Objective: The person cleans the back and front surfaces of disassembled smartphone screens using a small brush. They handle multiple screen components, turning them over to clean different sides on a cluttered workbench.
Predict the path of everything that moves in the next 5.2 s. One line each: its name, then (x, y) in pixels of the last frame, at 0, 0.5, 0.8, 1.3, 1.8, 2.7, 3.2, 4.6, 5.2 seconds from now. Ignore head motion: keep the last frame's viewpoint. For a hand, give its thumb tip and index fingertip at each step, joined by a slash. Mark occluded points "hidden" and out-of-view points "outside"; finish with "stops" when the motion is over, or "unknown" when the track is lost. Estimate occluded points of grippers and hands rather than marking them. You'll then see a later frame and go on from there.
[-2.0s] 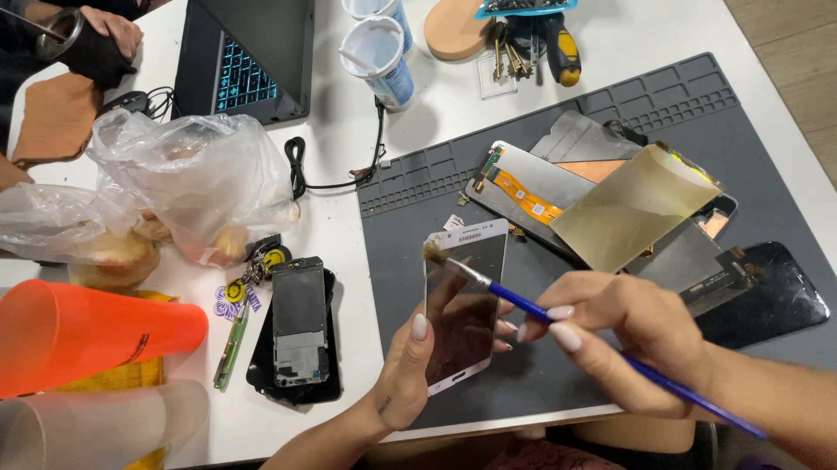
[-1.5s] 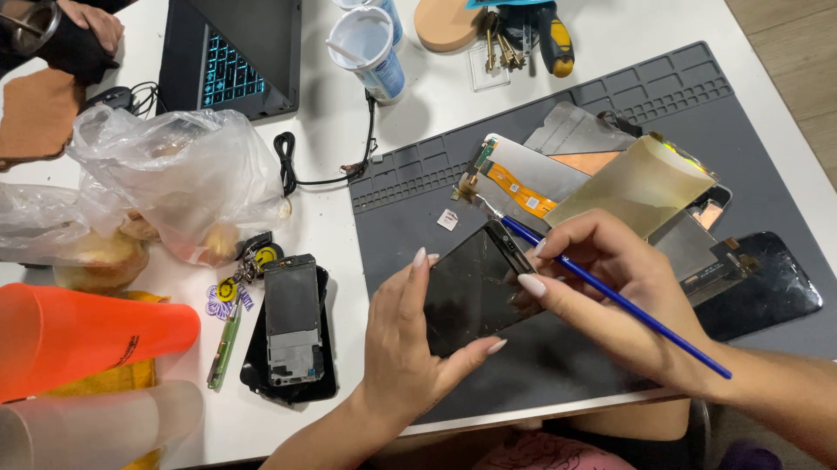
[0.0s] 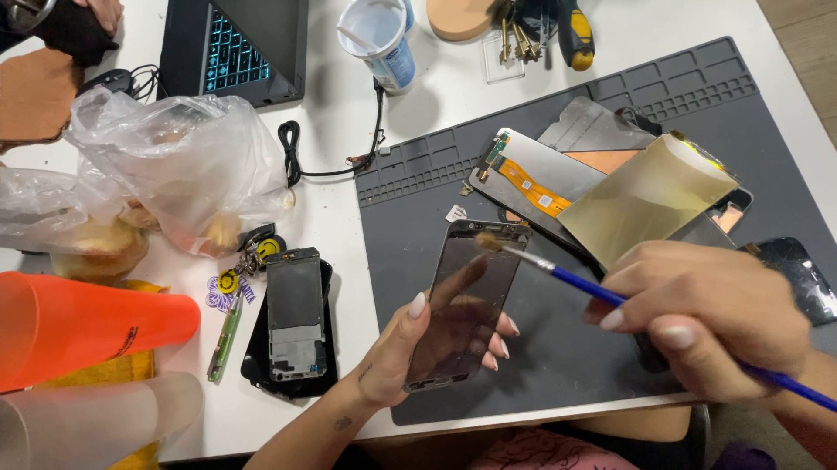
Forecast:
blue-handled small brush: (654, 317) (664, 299) (666, 315) (660, 324) (660, 310) (658, 306) (660, 304) (612, 376) (637, 326)
white-framed phone front glass: (466, 307) (469, 330) (469, 333) (459, 318) (458, 315) (454, 310) (458, 311) stops
left hand: (421, 299)/(487, 261) (452, 299)/(513, 304) (454, 299)/(511, 312) (443, 288)/(500, 293) (441, 285)/(500, 297) (431, 287)/(492, 286) (436, 286)/(495, 289) (428, 299)/(487, 273) (426, 294)/(495, 274)
right hand: (668, 327)/(615, 325) (613, 325)/(601, 289) (619, 317)/(601, 295) (634, 323)/(626, 317) (606, 299)/(660, 301) (615, 294)/(658, 304) (618, 297)/(661, 310) (535, 365)/(539, 356) (570, 306)/(588, 311)

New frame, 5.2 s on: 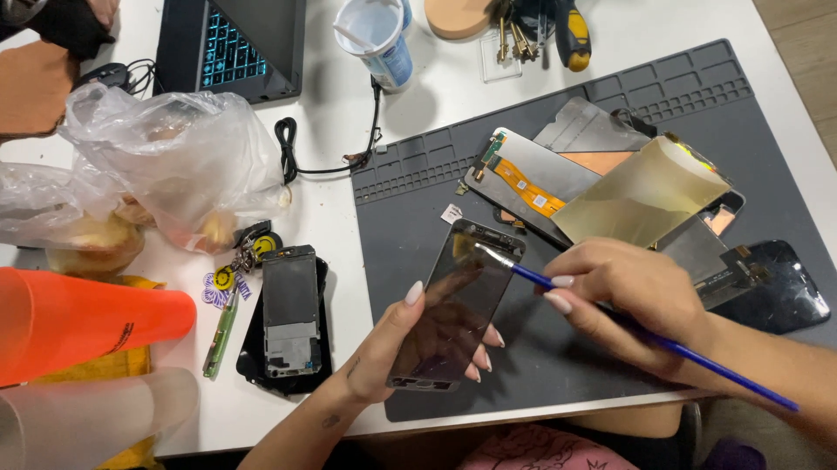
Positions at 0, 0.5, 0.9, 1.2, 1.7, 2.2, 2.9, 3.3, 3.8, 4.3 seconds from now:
blue-handled small brush: (625, 322) (637, 346) (630, 354) (647, 329) (642, 311) (608, 360) (598, 355) (605, 323) (566, 370) (548, 406)
white-framed phone front glass: (455, 307) (446, 305) (434, 298) (429, 297) (429, 297) (441, 297) (449, 302) (451, 297) (451, 285) (443, 283)
left hand: (420, 289)/(490, 270) (404, 288)/(477, 268) (388, 277)/(462, 257) (382, 270)/(455, 252) (382, 276)/(456, 253) (400, 276)/(463, 255) (415, 277)/(476, 264) (416, 274)/(481, 268) (407, 270)/(467, 246) (402, 269)/(464, 248)
right hand: (561, 303)/(579, 307) (570, 324)/(578, 327) (566, 329)/(584, 335) (585, 299)/(609, 313) (597, 287)/(615, 302) (543, 357)/(562, 358) (528, 360)/(550, 357) (539, 308)/(545, 313) (487, 367)/(504, 366) (488, 411)/(498, 397)

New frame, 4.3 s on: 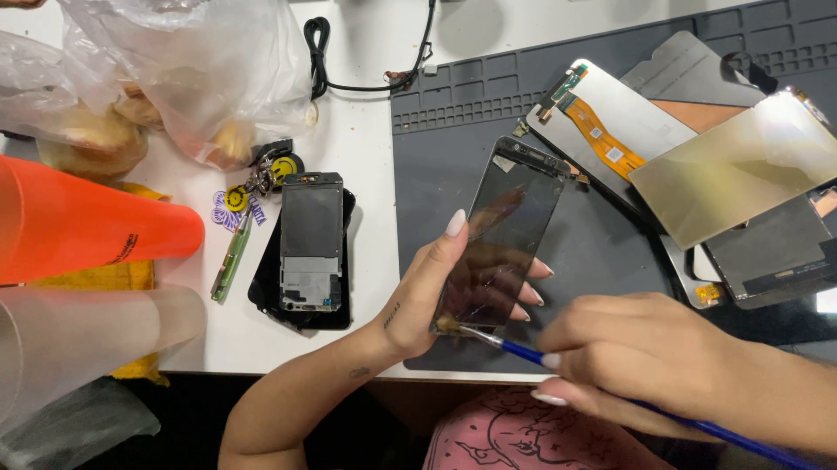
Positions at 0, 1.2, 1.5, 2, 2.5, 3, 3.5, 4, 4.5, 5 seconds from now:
blue-handled small brush: (628, 397) (627, 397) (630, 380) (696, 356) (668, 364) (682, 339) (699, 329) (723, 287) (724, 249) (624, 331)
white-framed phone front glass: (500, 239) (494, 241) (501, 245) (507, 286) (512, 322) (495, 304) (485, 307) (467, 300) (446, 273) (447, 261)
left hand: (461, 217)/(523, 201) (460, 207)/(519, 199) (472, 212)/(537, 209) (491, 244)/(557, 247) (517, 267)/(541, 340) (490, 250)/(535, 325) (472, 256)/(534, 314) (449, 252)/(528, 299) (414, 231)/(511, 251) (406, 233)/(505, 216)
right hand: (550, 390)/(564, 378) (526, 389)/(579, 376) (526, 364)/(562, 353) (553, 385)/(580, 371) (531, 399)/(559, 385) (570, 366)/(593, 363) (606, 340)/(615, 341) (642, 308)/(679, 304) (651, 277)/(660, 290) (536, 354)/(536, 339)

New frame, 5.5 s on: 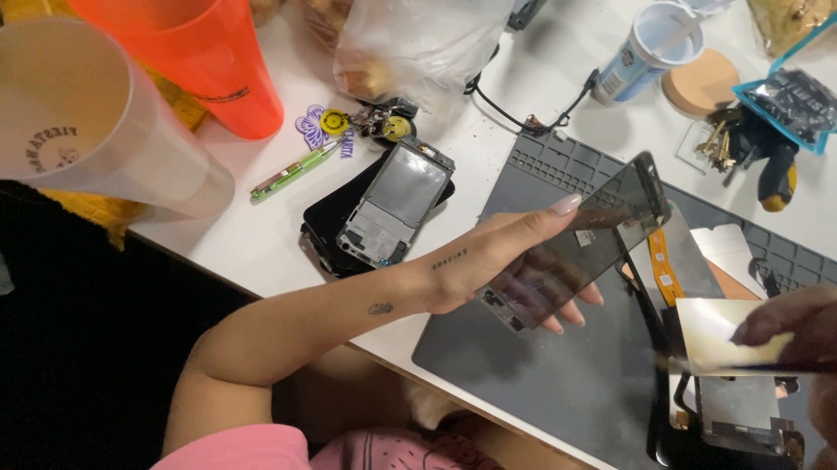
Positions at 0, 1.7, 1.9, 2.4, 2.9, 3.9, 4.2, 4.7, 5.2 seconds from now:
white-framed phone front glass: (575, 244) (568, 217) (578, 239) (583, 263) (585, 254) (601, 271) (601, 266) (595, 268) (592, 268)
LCD panel with glossy gold face and black-edged silver back: (745, 334) hidden (632, 287) (597, 265) (645, 258) (569, 314) (583, 289) (587, 283) (582, 278)
left hand: (573, 196)/(614, 250) (546, 179)/(613, 202) (551, 199)/(585, 207) (582, 231)/(624, 272) (580, 220)/(622, 274) (587, 248)/(635, 271) (592, 253)/(639, 272) (590, 249)/(635, 277) (588, 242)/(631, 282)

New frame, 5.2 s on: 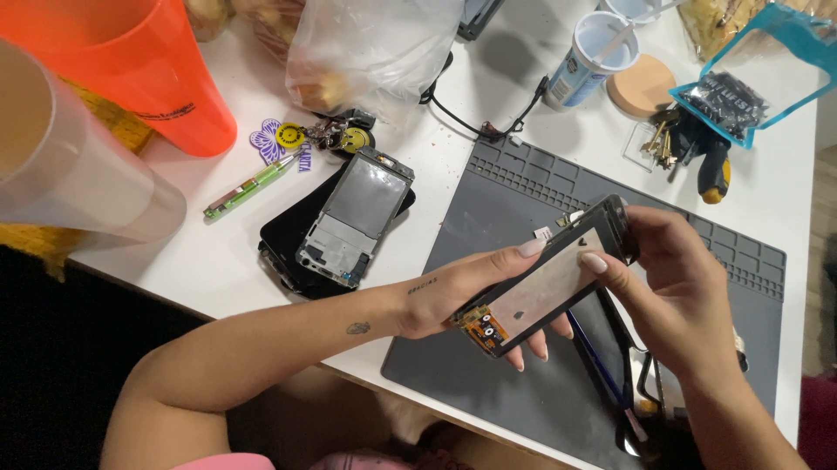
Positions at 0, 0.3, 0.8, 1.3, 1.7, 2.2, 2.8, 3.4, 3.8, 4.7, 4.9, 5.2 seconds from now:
blue-handled small brush: (598, 368) (598, 368) (587, 349) (700, 378) (620, 391) (608, 359) (687, 301) (696, 316) (732, 326) (680, 348) (626, 395) (604, 403)
white-framed phone front glass: (543, 273) (542, 267) (517, 198) (514, 219) (530, 231) (535, 238) (535, 236) (542, 238) (548, 245) (537, 230) (538, 225) (535, 222)
LCD panel with glossy gold face and black-edged silver back: (539, 283) (537, 276) (511, 210) (511, 228) (525, 241) (528, 247) (527, 247) (533, 248) (537, 255) (527, 241) (529, 237) (525, 233)
left hand: (535, 248)/(582, 284) (529, 238)/(575, 274) (480, 169)/(560, 204) (500, 195)/(563, 231) (512, 210)/(564, 264) (510, 209)/(564, 274) (509, 207)/(564, 271) (515, 212)/(568, 270) (520, 220)/(561, 289) (507, 199)/(564, 249) (504, 198)/(564, 241) (500, 195)/(560, 241)
right hand: (593, 264)/(613, 221) (613, 260)/(627, 226) (578, 332)/(598, 339) (769, 354)/(692, 355) (636, 405)/(624, 407) (623, 375)/(615, 362) (676, 327)/(703, 351) (707, 328)/(749, 371) (735, 340)/(716, 353) (667, 361)/(696, 389) (627, 390)/(638, 388) (598, 396)/(627, 406)

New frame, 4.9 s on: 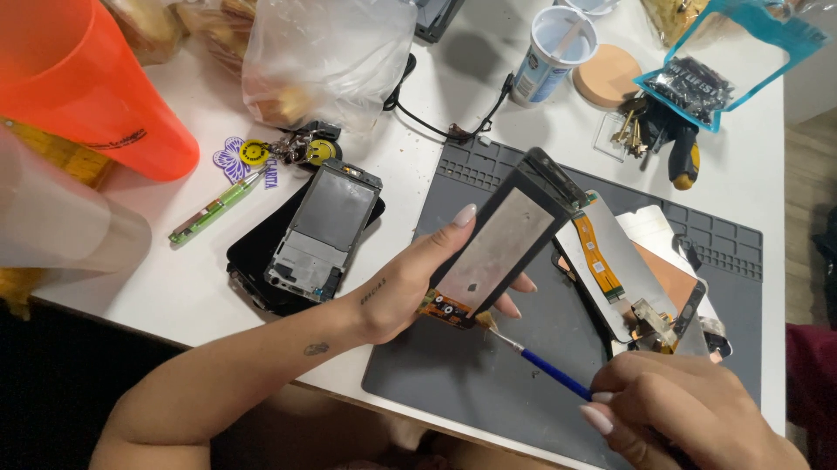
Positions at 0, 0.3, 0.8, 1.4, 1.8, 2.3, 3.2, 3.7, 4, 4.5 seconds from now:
blue-handled small brush: (604, 405) (584, 414) (584, 406) (631, 376) (636, 356) (727, 375) (790, 351) (791, 326) (790, 315) (765, 311)
white-framed phone front glass: (504, 236) (500, 234) (499, 233) (509, 242) (510, 247) (482, 193) (340, 215) (336, 231) stops
LCD panel with glossy gold face and black-edged silver back: (497, 248) (493, 244) (490, 243) (497, 254) (498, 258) (469, 207) hidden hidden hidden hidden
left hand: (467, 212)/(534, 249) (462, 209)/(531, 249) (462, 208)/(528, 242) (474, 218)/(534, 259) (475, 220)/(537, 267) (415, 172)/(510, 198) (347, 232)/(311, 188) (595, 318)/(598, 277) (607, 279)/(621, 289) (577, 249)/(578, 258)
right hand: (605, 400)/(616, 397) (576, 408)/(607, 415) (567, 405)/(590, 410) (602, 367)/(618, 370) (611, 346)/(605, 345) (712, 366)/(675, 380) (764, 309)/(761, 336) (818, 295)/(743, 285) (818, 276)/(754, 284) (789, 274)/(733, 283)

